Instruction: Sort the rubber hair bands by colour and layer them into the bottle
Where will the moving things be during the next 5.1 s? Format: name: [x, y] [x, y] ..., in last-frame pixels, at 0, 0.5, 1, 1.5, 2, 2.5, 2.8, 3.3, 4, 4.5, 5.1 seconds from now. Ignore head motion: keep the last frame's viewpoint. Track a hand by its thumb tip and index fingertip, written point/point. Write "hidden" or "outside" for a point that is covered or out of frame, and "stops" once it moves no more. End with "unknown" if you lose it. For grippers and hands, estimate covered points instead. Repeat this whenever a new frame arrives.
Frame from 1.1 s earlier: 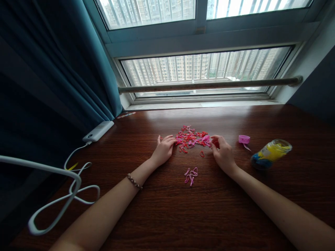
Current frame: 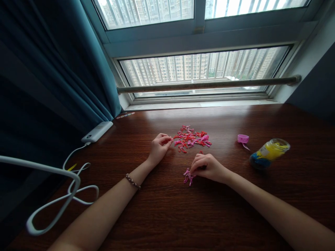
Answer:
pink hair band: [172, 141] [195, 174] [193, 179] [193, 179] [193, 179] hidden hidden hidden hidden hidden hidden
pink hair band: hidden hidden [192, 146] [197, 142] [199, 142] [200, 187] stops
pink hair band: hidden hidden [177, 142] [176, 143] [172, 141] [186, 154] [192, 168] [191, 167] hidden hidden hidden
pink hair band: hidden hidden hidden hidden hidden hidden [196, 144] [197, 142] [194, 159] [192, 167] [192, 167]
left hand: [173, 141]/[173, 140] [198, 178]/[199, 178] [174, 143]/[176, 144] [175, 145]/[177, 144] [172, 140]/[173, 141] [183, 151]/[184, 154] [190, 165]/[192, 164] [175, 146]/[174, 146] stops
right hand: [192, 175]/[190, 175] [198, 152]/[193, 146] [195, 155]/[191, 149] [205, 144]/[199, 143] [206, 143]/[201, 142] [201, 151]/[196, 157] [199, 150]/[194, 148] [199, 151]/[194, 146] [197, 158]/[194, 162] [196, 160]/[193, 166] [199, 151]/[194, 153]

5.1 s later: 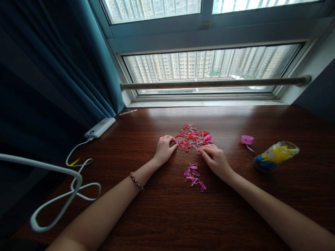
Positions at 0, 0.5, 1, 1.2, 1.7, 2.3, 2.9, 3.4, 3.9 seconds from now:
pink hair band: [177, 142] [177, 141] [192, 163] [193, 168] hidden hidden hidden hidden hidden
pink hair band: [196, 147] [197, 146] [200, 144] [196, 166] [197, 166] hidden hidden hidden hidden
pink hair band: hidden hidden hidden hidden hidden [196, 143] [195, 148] [193, 161] [193, 162]
left hand: [177, 144]/[176, 144] [178, 142]/[178, 144] [192, 163]/[192, 166] [184, 149]/[185, 150] [185, 151]/[185, 151] [185, 154]/[189, 155] [175, 140]/[174, 140] [186, 153]/[184, 153] [184, 149]/[185, 150]
right hand: [201, 151]/[197, 152] [200, 154]/[194, 149] [209, 146]/[202, 147] [202, 161]/[199, 168] [202, 156]/[200, 164] [199, 154]/[196, 145] [205, 150]/[198, 148] [202, 154]/[198, 160] [199, 155]/[195, 160]

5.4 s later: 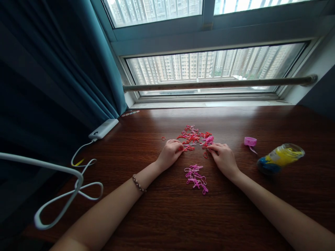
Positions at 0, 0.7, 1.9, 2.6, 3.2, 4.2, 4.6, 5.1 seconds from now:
pale pink hair band: [185, 146] [188, 146] [185, 145] [187, 169] [187, 169] hidden hidden hidden
pink hair band: [206, 146] [209, 145] [200, 150] [200, 166] hidden hidden hidden hidden
pink hair band: hidden hidden hidden hidden [209, 139] [206, 139] [212, 144] [203, 150]
left hand: [183, 150]/[184, 150] [182, 154]/[189, 153] [182, 146]/[182, 146] [190, 156]/[192, 158] [185, 150]/[189, 147] [192, 166]/[197, 164] [182, 146]/[184, 145] [173, 139]/[172, 134]
right hand: [211, 149]/[206, 148] [212, 149]/[207, 148] [206, 151]/[202, 151] [207, 149]/[204, 152] [210, 148]/[206, 141] [207, 147]/[204, 140] [215, 141]/[208, 137] [214, 143]/[206, 147]

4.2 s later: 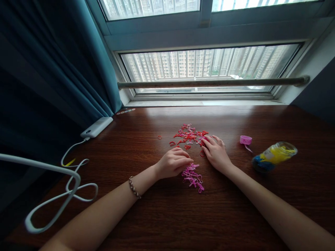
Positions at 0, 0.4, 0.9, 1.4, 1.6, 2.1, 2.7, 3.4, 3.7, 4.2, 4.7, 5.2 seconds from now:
pink hair band: [203, 139] [209, 143] [199, 150] [193, 169] hidden hidden hidden hidden hidden hidden hidden hidden
red hair band: hidden [180, 156] [180, 156] [180, 156] [184, 155] [173, 142] hidden hidden hidden hidden hidden hidden
left hand: [189, 166]/[194, 163] [179, 145]/[181, 144] [169, 139]/[169, 133] [177, 148]/[181, 149] [182, 156]/[188, 158] [173, 145]/[174, 138] [180, 151]/[190, 145] [183, 151]/[189, 148] [182, 151]/[186, 144] [187, 158]/[192, 154] [184, 153]/[188, 144] [181, 149]/[183, 148]
right hand: [204, 147]/[201, 140] [212, 140]/[205, 137] [211, 143]/[203, 147] [209, 143]/[205, 155] [209, 142]/[205, 155] [214, 140]/[211, 147] [214, 140]/[213, 139] [214, 141]/[213, 139] [215, 141]/[213, 139] [215, 141]/[212, 139] [214, 141]/[213, 139] [212, 143]/[211, 141]

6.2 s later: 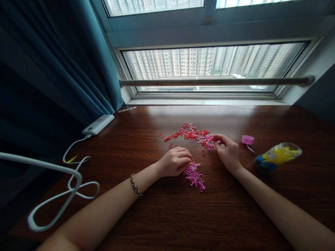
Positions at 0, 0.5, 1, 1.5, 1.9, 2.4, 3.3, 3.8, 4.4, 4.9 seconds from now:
small bunch of pink hair bands: [210, 139] [211, 140] [210, 144] [210, 139] [192, 154] [191, 167] hidden hidden hidden hidden
pink hair band: hidden hidden hidden hidden hidden hidden [195, 141] [200, 140] [201, 140] [187, 166]
left hand: [191, 165]/[193, 164] [191, 165]/[193, 165] [190, 164]/[193, 165] [191, 164]/[193, 164] [192, 159]/[193, 155] [176, 139]/[176, 139] [181, 134]/[184, 133] [180, 134]/[180, 135] [179, 134]/[180, 135] [181, 133]/[182, 133]
right hand: [215, 141]/[213, 137] [220, 139]/[217, 135] [208, 147]/[208, 144] [213, 141]/[211, 138] [195, 156]/[193, 154] [194, 164]/[191, 164] [197, 146]/[193, 144] [203, 139]/[201, 143] [206, 138]/[203, 141] [189, 165]/[187, 172]

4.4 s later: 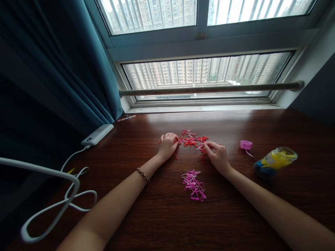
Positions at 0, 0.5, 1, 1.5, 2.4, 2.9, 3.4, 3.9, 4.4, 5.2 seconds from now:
pink hair band: [200, 147] [187, 174] hidden hidden hidden hidden hidden hidden hidden hidden
pink hair band: [178, 141] [179, 141] [183, 144] [198, 172] hidden hidden hidden hidden hidden hidden
pink hair band: hidden hidden hidden hidden [196, 145] [192, 169] [193, 172] hidden hidden hidden
pink hair band: hidden hidden hidden hidden hidden [182, 141] [182, 140] [197, 169] [197, 172] hidden
left hand: [178, 141]/[179, 142] [180, 140]/[182, 140] [183, 144]/[185, 144] [199, 164]/[197, 166] [183, 145]/[185, 144] [181, 144]/[182, 144] [181, 141]/[181, 140] [197, 166]/[198, 167] [190, 150]/[193, 140] [184, 143]/[184, 143]
right hand: [205, 144]/[202, 148] [189, 173]/[187, 181] [192, 170]/[194, 177] [202, 148]/[200, 149] [201, 149]/[195, 148] [196, 160]/[192, 167] [211, 139]/[206, 139] [203, 146]/[200, 143] [207, 142]/[202, 140] [208, 142]/[205, 141]

